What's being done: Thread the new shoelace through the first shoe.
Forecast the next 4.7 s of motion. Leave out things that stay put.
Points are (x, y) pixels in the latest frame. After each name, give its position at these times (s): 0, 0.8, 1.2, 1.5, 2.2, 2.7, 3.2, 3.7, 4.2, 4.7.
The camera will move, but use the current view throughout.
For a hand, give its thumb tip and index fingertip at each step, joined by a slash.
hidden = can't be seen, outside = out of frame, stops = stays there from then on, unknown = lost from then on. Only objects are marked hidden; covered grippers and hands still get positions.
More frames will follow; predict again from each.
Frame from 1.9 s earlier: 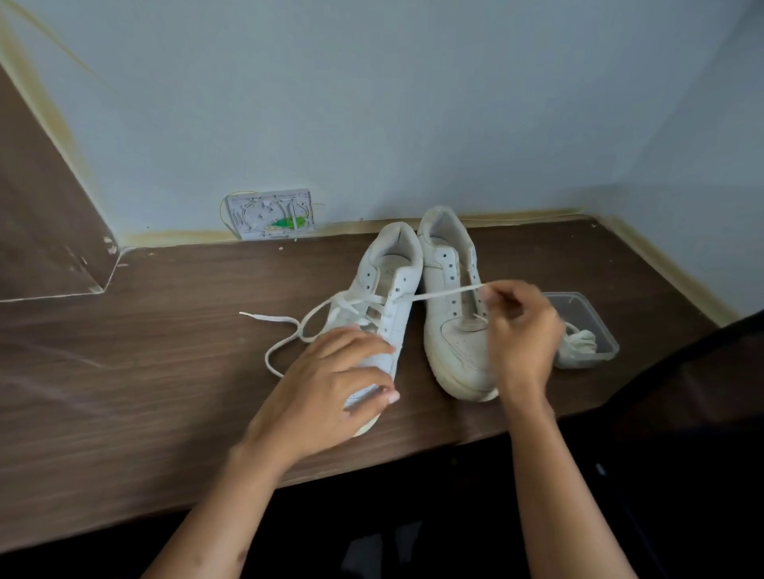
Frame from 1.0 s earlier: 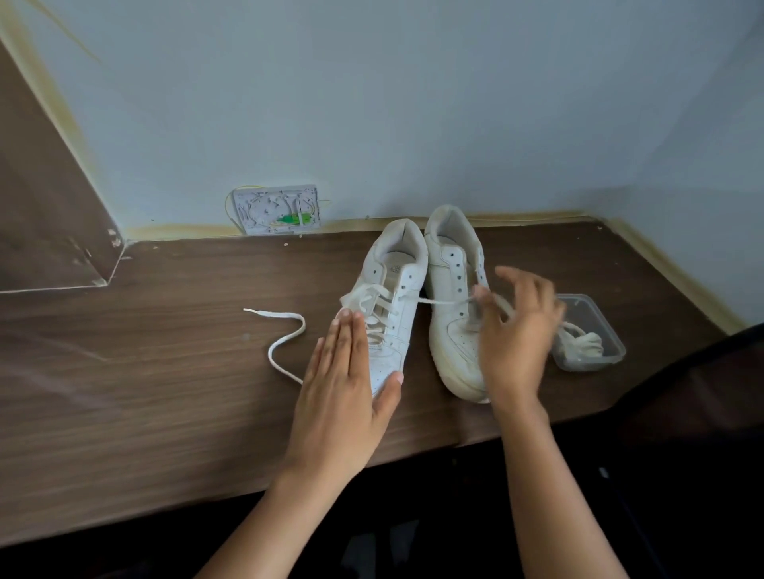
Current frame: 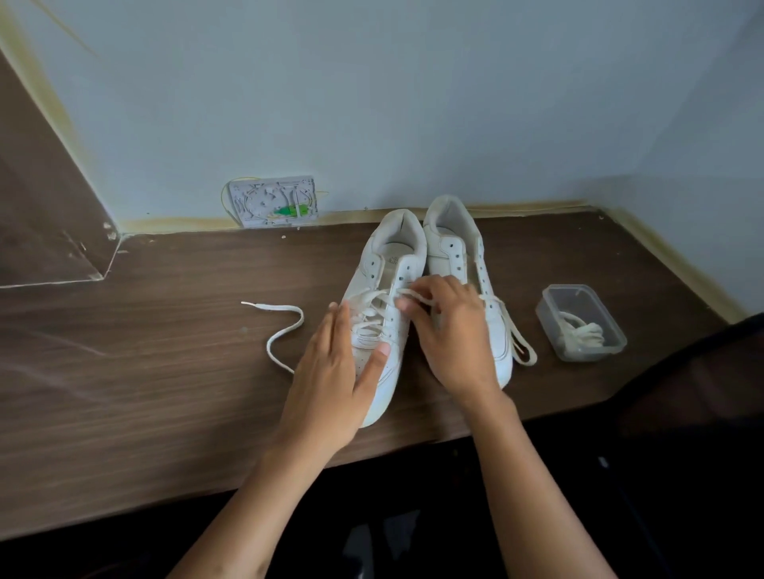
white sneaker: (380, 313) (380, 314) (380, 314) (380, 314) (380, 314) (380, 314) (380, 314) (380, 314) (370, 317) (376, 330)
white shoelace: (376, 306) (375, 307) (363, 298) (381, 301) (407, 312) (374, 297) (394, 310) (385, 302) (379, 309) (380, 316)
left hand: (386, 339)/(341, 291) (328, 297)/(335, 297) (331, 279)/(334, 272) (301, 279)/(301, 263) (411, 325)/(413, 288) (287, 272)/(297, 256) (398, 295)/(406, 283) (390, 283)/(399, 270) (370, 274)/(383, 253) (379, 284)/(380, 273)
right hand: (402, 295)/(407, 292) (414, 276)/(411, 284) (344, 341)/(333, 342) (444, 309)/(429, 316) (412, 317)/(400, 325) (443, 310)/(431, 312) (412, 302)/(415, 293) (413, 279)/(417, 272) (382, 310)/(408, 312) (407, 305)/(413, 305)

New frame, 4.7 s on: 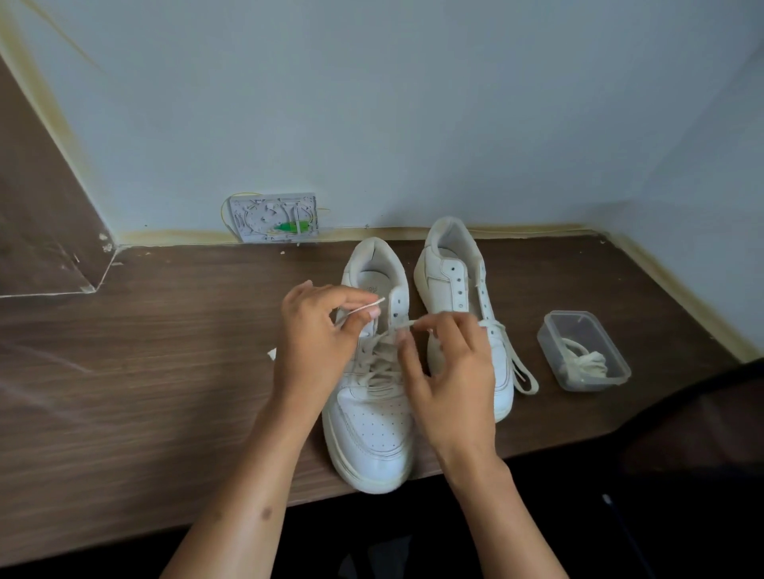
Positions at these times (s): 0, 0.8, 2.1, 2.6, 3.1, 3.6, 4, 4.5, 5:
white sneaker: (372, 362) (375, 363) (379, 340) (379, 340) (377, 337) (380, 337) (380, 340) (380, 359) (380, 359)
white shoelace: (377, 340) (380, 340) (382, 323) (382, 322) (372, 323) (385, 326) (394, 331) (439, 335) (428, 331)
left hand: (377, 306)/(378, 296) (395, 314)/(390, 301) (389, 389)/(338, 317) (398, 387)/(348, 323) (394, 386)/(346, 327) (397, 388)/(350, 323) (396, 378)/(354, 347) (414, 355)/(430, 323) (448, 371)/(458, 400)
right hand: (406, 330)/(412, 330) (404, 323)/(404, 306) (489, 307)/(493, 298) (473, 309)/(463, 304) (412, 313)/(408, 297) (492, 303)/(491, 293) (412, 359)/(413, 377) (435, 341)/(430, 316) (460, 329)/(455, 308)

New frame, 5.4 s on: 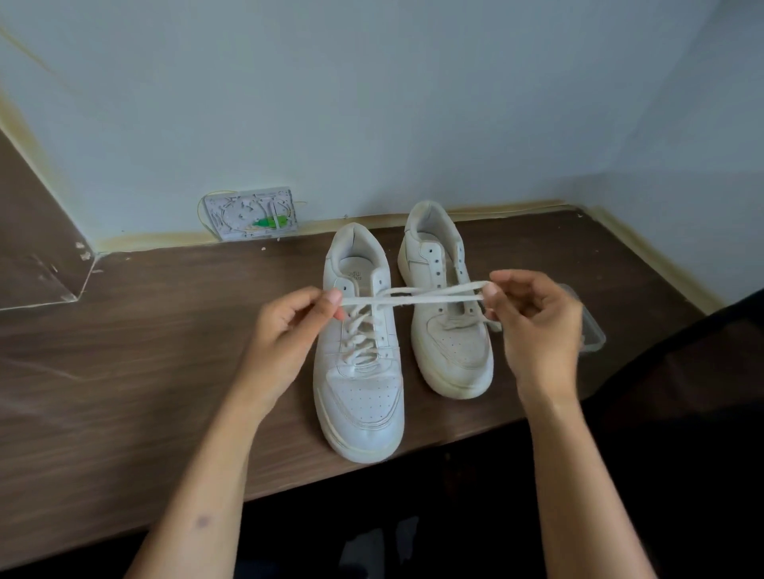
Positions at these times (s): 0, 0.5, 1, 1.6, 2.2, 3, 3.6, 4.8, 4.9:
white shoelace: (388, 301) (381, 315) (380, 304) (377, 316) (374, 322) (370, 316) stops
left hand: (343, 288)/(349, 318) (364, 312)/(368, 335) (339, 303)/(358, 283) (380, 301)/(382, 272) (349, 321)/(345, 293) (360, 319)/(351, 302) (244, 277)/(226, 261) (267, 260)/(267, 265) (227, 259)/(223, 267)
right hand: (489, 284)/(494, 276) (419, 304)/(416, 304) (449, 288)/(453, 272) (384, 314)/(378, 304) (384, 307)/(380, 297) (379, 316)/(385, 295) (350, 372)/(403, 317) (352, 371)/(408, 313) (353, 371)/(409, 311)

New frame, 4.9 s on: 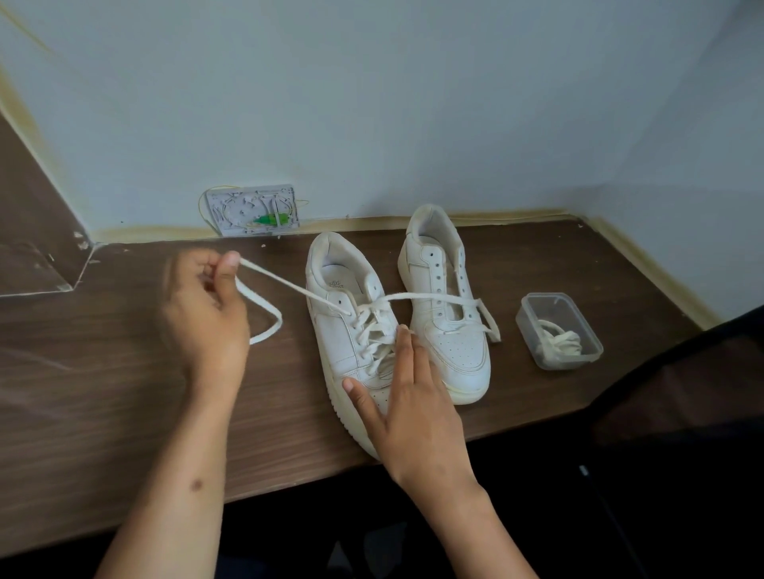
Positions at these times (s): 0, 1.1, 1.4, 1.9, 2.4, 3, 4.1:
white shoelace: (365, 318) (370, 320) (371, 321) (358, 318) (351, 313) (358, 310) (369, 315)
left hand: (227, 255)/(223, 262) (307, 284)/(322, 268) (334, 304)/(350, 273) (333, 299)/(346, 290) (334, 303)/(337, 285) (328, 297)/(333, 299) (342, 298)/(333, 297)
right hand: (350, 372)/(409, 313) (459, 336)/(449, 317) (457, 335)/(450, 329) (383, 301)/(370, 288) (363, 296)/(348, 286) (378, 318)/(384, 292) (340, 368)/(389, 335)

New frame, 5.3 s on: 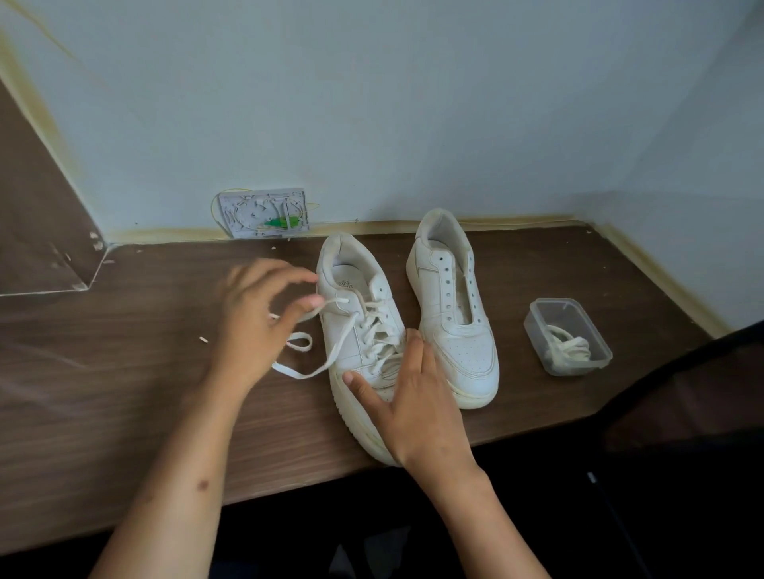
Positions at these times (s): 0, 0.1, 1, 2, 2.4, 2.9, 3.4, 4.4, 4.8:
white shoelace: (358, 322) (359, 323) (349, 325) (364, 324) (369, 316) (367, 309) (376, 323) (338, 321) (350, 324)
left hand: (320, 292)/(314, 280) (335, 302)/(335, 297) (294, 348)/(301, 347) (326, 323)/(330, 330) (299, 295)/(288, 333) (303, 293)/(311, 324) (395, 324)/(394, 291) (301, 286)/(309, 283) (336, 291)/(341, 264)
right hand: (347, 366)/(410, 317) (348, 367)/(411, 317) (345, 368)/(407, 318) (417, 311)/(406, 316) (449, 305)/(439, 313) (471, 297)/(458, 305) (397, 323)/(387, 306) (354, 362)/(373, 354) (385, 334)/(379, 327)

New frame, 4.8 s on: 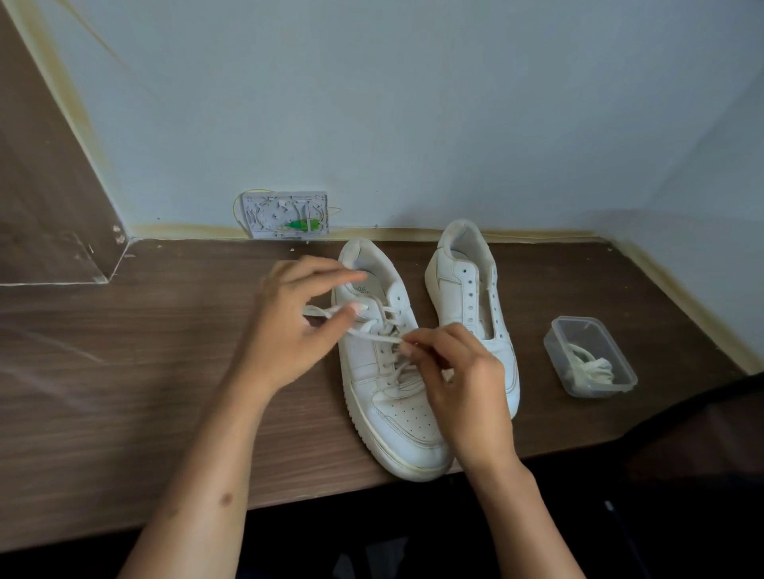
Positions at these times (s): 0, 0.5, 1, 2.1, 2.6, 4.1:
white shoelace: (372, 334) (393, 328) (393, 333) (399, 335) (394, 320) (390, 311)
left hand: (361, 300)/(366, 272) (402, 292)/(407, 290) (370, 292)/(373, 287) (401, 296)/(406, 295) (373, 330)/(363, 291) (431, 421)/(431, 356)
right hand: (408, 345)/(402, 338) (435, 308)/(444, 290) (417, 310)/(415, 305) (414, 302)/(413, 298) (515, 294)/(523, 286) (440, 315)/(439, 309)

